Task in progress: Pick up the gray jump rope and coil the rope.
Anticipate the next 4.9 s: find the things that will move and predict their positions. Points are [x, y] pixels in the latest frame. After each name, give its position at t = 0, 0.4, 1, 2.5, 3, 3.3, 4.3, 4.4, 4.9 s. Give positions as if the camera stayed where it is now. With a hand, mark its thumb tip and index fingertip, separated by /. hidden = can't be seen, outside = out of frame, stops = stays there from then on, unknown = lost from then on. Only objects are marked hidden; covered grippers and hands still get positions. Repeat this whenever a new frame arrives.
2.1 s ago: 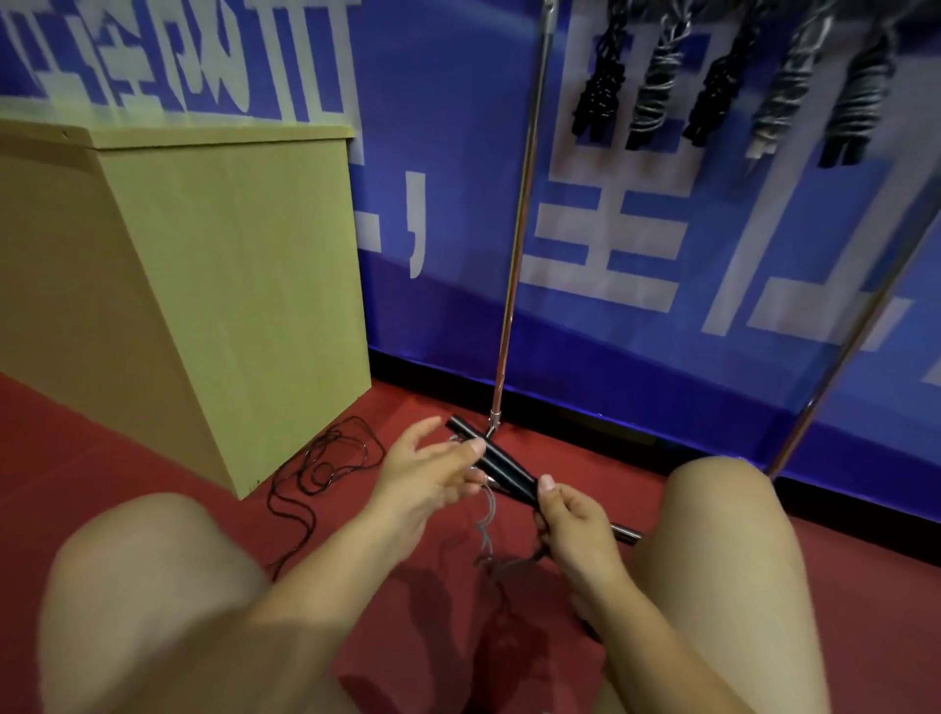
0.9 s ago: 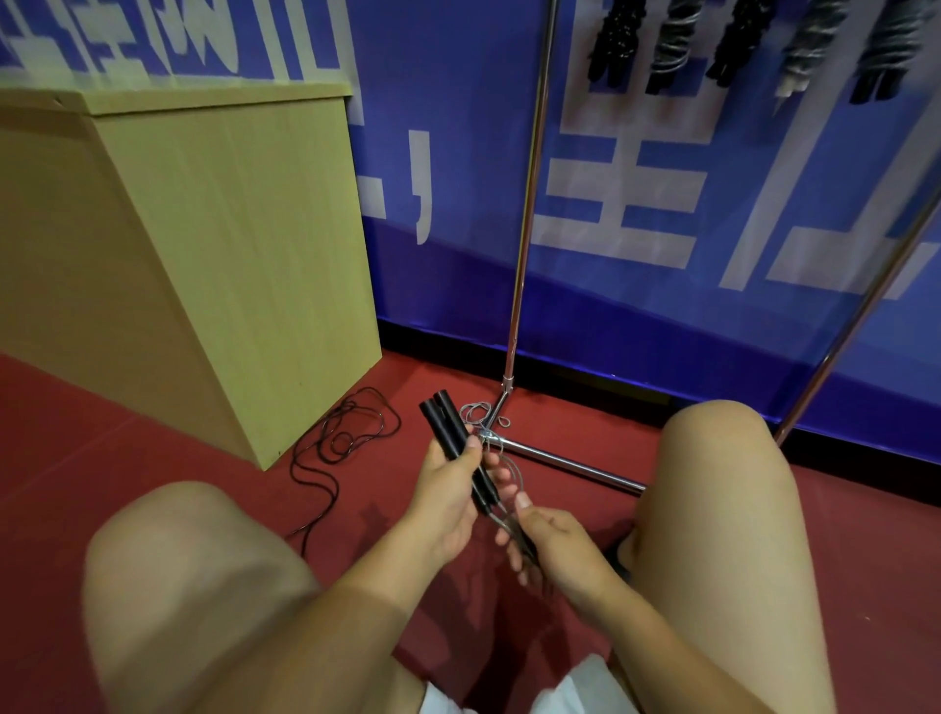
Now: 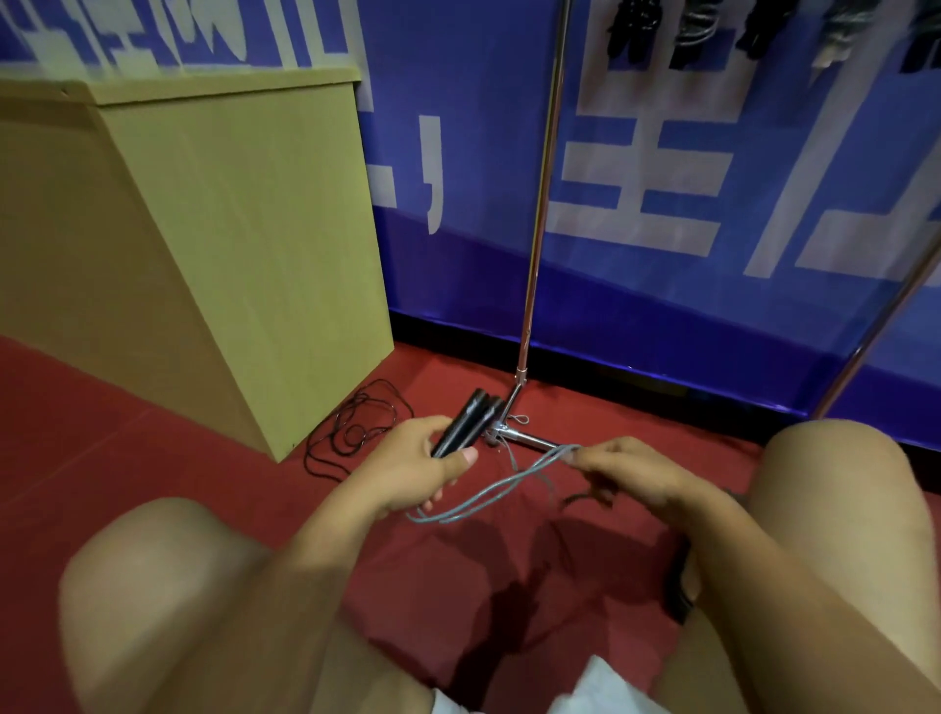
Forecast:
gray jump rope with black handles: [454, 442] [507, 476] [518, 488] [473, 433] [476, 435] [484, 429] [496, 478] [514, 490] [533, 510]
left hand: [473, 453]/[473, 446] [524, 487]/[528, 496] [524, 446]/[547, 507] [454, 399]/[478, 425] [482, 416]/[499, 442] [496, 419]/[507, 436] [508, 484]/[483, 490] [519, 504]/[492, 502] [535, 532]/[544, 512]
right hand: [556, 459]/[592, 487] [615, 441]/[608, 452] [580, 407]/[585, 435] [562, 432]/[554, 438] [557, 431]/[551, 455] [569, 420]/[573, 452] [546, 484]/[555, 485] [550, 468]/[553, 472] [541, 450]/[557, 472]

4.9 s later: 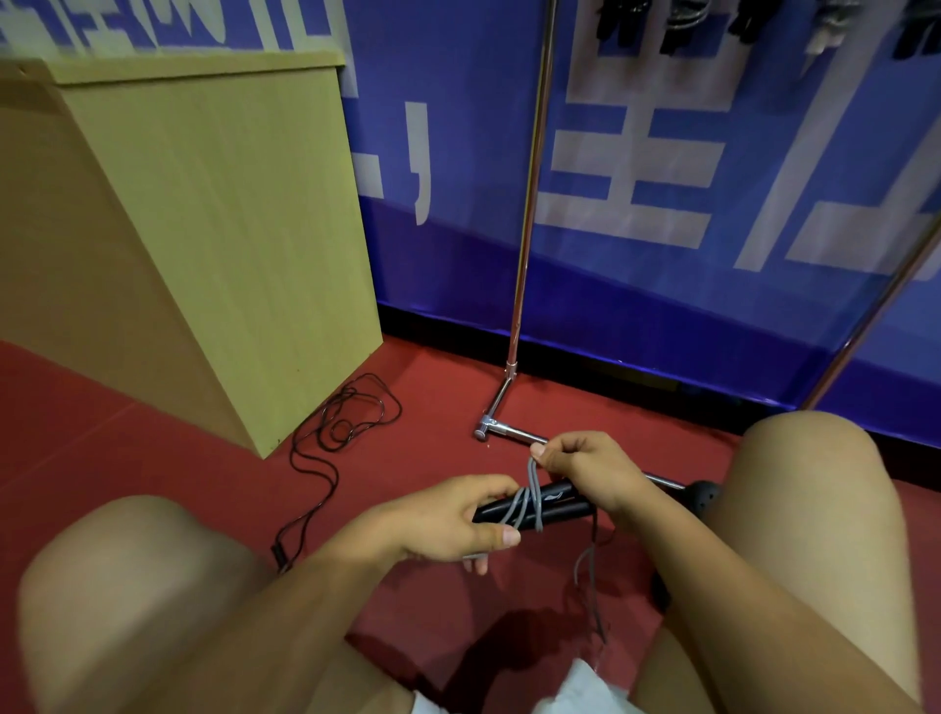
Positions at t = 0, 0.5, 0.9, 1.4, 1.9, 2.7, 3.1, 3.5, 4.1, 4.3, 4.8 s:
gray jump rope with black handles: [518, 509] [517, 516] [523, 506] [529, 506] [485, 435] [495, 502] [515, 513] [521, 479] [467, 409] [459, 417] [461, 447]
left hand: [518, 532]/[528, 511] [521, 544]/[504, 533] [530, 523]/[503, 516] [551, 536]/[537, 524] [509, 451]/[494, 461] [494, 516]/[483, 496] [507, 530]/[498, 510] [515, 504]/[503, 501] [474, 433]/[469, 432] [463, 431]/[451, 428] [454, 458]/[447, 445]
right hand: [526, 447]/[542, 470] [523, 453]/[539, 477] [530, 446]/[543, 466] [509, 465]/[524, 489] [515, 458]/[532, 487] [509, 490]/[507, 486] [510, 485]/[528, 477] [527, 470]/[519, 472] [521, 463]/[522, 468] [517, 471]/[512, 471] [511, 482]/[487, 450]

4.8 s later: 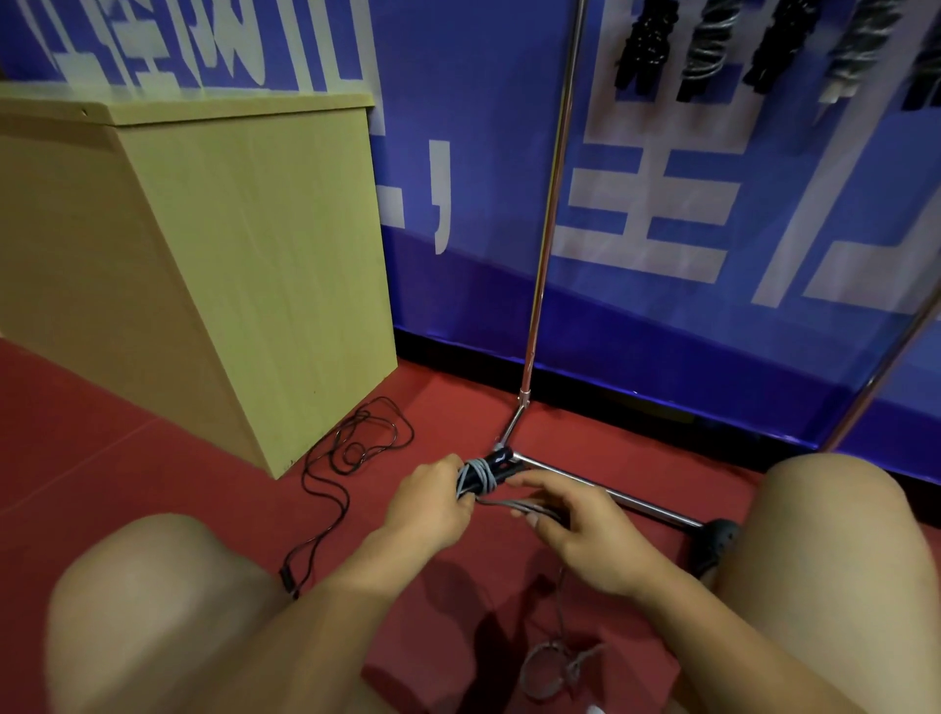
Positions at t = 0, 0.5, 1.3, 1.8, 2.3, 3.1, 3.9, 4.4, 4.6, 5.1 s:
gray jump rope with black handles: [476, 477] [529, 549] [526, 481] [495, 450] [451, 443] [494, 507] [544, 539] [495, 449] [483, 448] [450, 444]
left hand: [468, 488]/[462, 474] [512, 559]/[510, 542] [522, 507]/[531, 496] [494, 467]/[498, 468] [451, 452]/[444, 456] [482, 517]/[473, 507] [531, 558]/[538, 541] [489, 472]/[498, 466] [474, 470]/[479, 471] [442, 452]/[436, 443]
right hand: [526, 515]/[503, 481] [541, 496]/[536, 479] [541, 494]/[536, 512] [533, 496]/[547, 508] [541, 492]/[546, 510] [538, 485]/[536, 503] [544, 483]/[556, 492] [553, 456]/[560, 497] [545, 471]/[567, 502] [549, 496]/[569, 515]

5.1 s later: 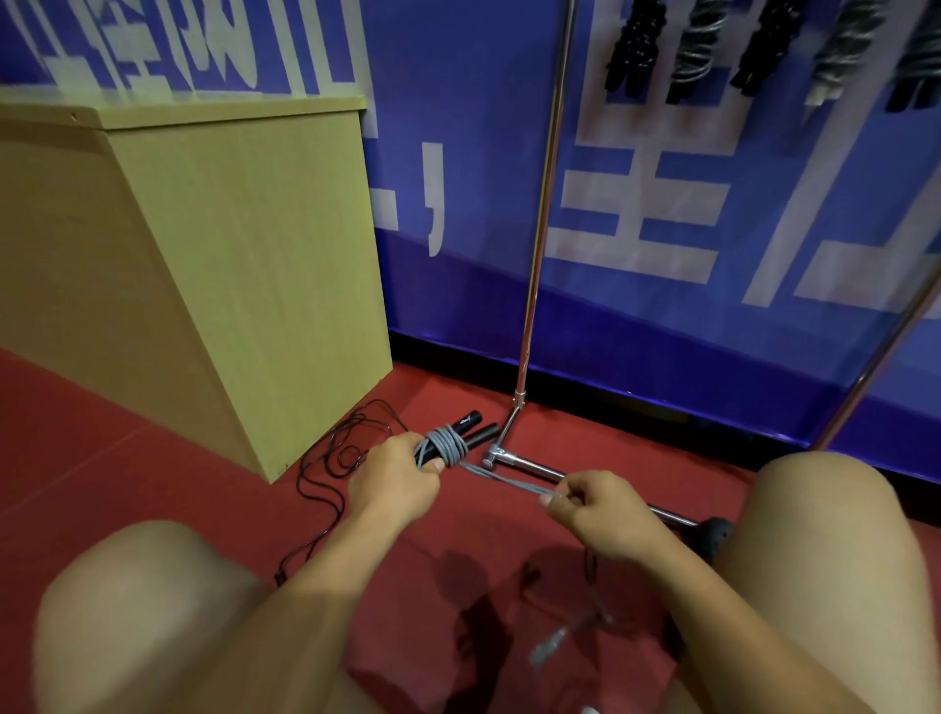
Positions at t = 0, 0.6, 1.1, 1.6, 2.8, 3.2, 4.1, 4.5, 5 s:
gray jump rope with black handles: [444, 446] [499, 519] [533, 554] [531, 493] [471, 483] [539, 535] [536, 490] [510, 457] [460, 452]
left hand: [436, 454]/[430, 445] [484, 528]/[478, 511] [511, 562]/[510, 550] [512, 517]/[514, 507] [457, 493]/[447, 494] [516, 548]/[499, 544] [518, 517]/[520, 516] [511, 484]/[501, 491] [461, 473]/[442, 483]
right hand: [543, 497]/[563, 515] [538, 478]/[535, 479] [540, 479]/[553, 486] [555, 500]/[563, 518] [535, 502]/[532, 507] [550, 475]/[543, 476] [559, 505]/[567, 516] [538, 481]/[534, 508] [541, 495]/[558, 512]

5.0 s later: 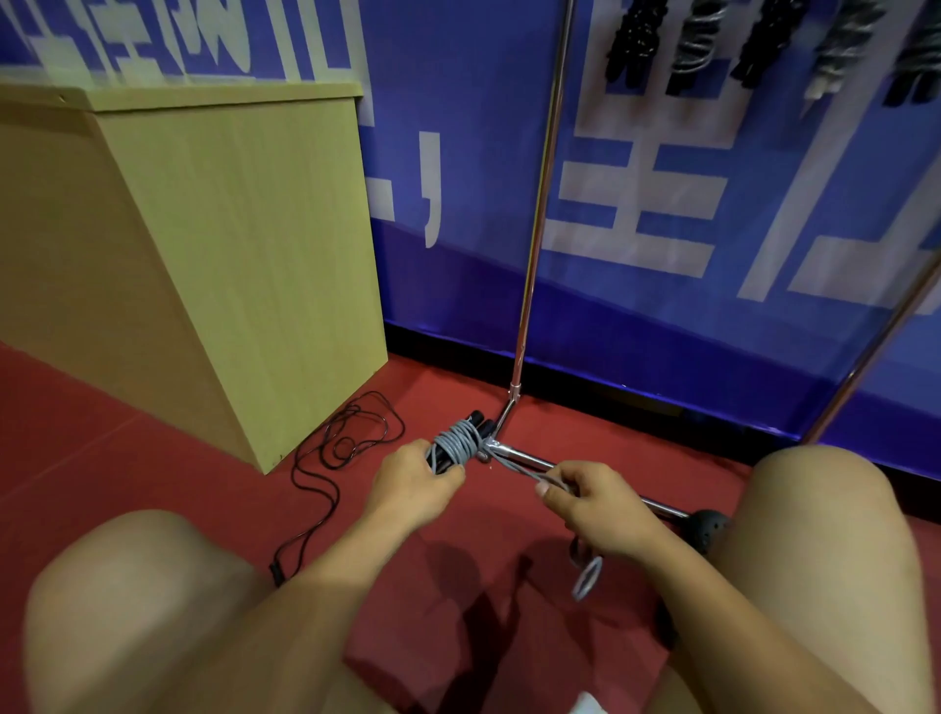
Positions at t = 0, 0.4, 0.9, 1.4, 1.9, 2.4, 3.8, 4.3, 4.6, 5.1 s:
gray jump rope with black handles: [456, 443] [478, 481] [537, 540] [561, 527] [560, 485] [497, 438] [451, 420] [483, 463] [494, 515] [553, 565]
left hand: [457, 464]/[438, 473] [474, 504]/[455, 504] [513, 564]/[504, 553] [532, 558]/[523, 542] [543, 518]/[551, 505] [490, 463]/[482, 462] [444, 442]/[433, 442] [467, 479]/[457, 468] [475, 522]/[476, 502] [520, 569]/[530, 555]
right hand: [537, 486]/[553, 503] [543, 471]/[533, 477] [552, 462]/[546, 467] [542, 473]/[533, 476] [552, 513]/[564, 507] [518, 509]/[508, 496] [533, 516]/[524, 519] [512, 583]/[508, 571] [512, 526]/[498, 523] [536, 465]/[557, 478]

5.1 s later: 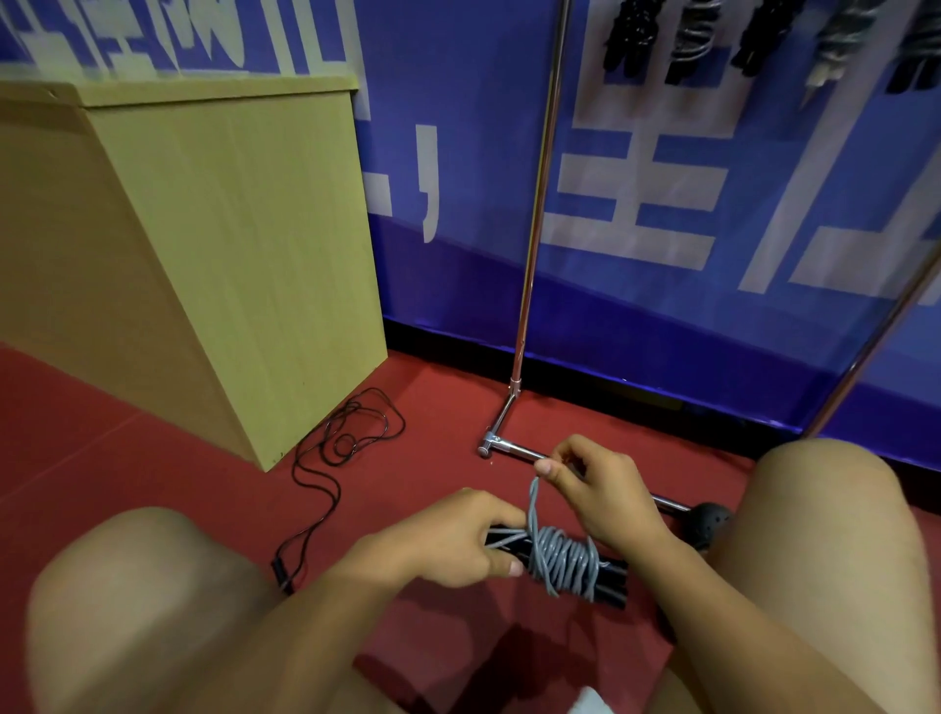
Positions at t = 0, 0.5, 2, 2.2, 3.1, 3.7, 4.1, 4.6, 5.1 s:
gray jump rope with black handles: [554, 559] [526, 442] [548, 482] [549, 471] [508, 497] [498, 496] [509, 502] [517, 511] [516, 514]
left hand: [521, 564]/[531, 550] [505, 477]/[514, 468] [506, 476]/[483, 431] [544, 515]/[544, 486] [514, 443]/[532, 481] [507, 455]/[514, 483] [517, 470]/[513, 499] [531, 480]/[530, 497] [537, 481]/[534, 493]
right hand: [536, 460]/[558, 473] [522, 476]/[543, 520] [560, 437]/[567, 465] [569, 436]/[570, 460] [526, 461]/[528, 477] [543, 457]/[531, 438] [545, 456]/[541, 437] [545, 454]/[547, 465] [544, 457]/[558, 470]

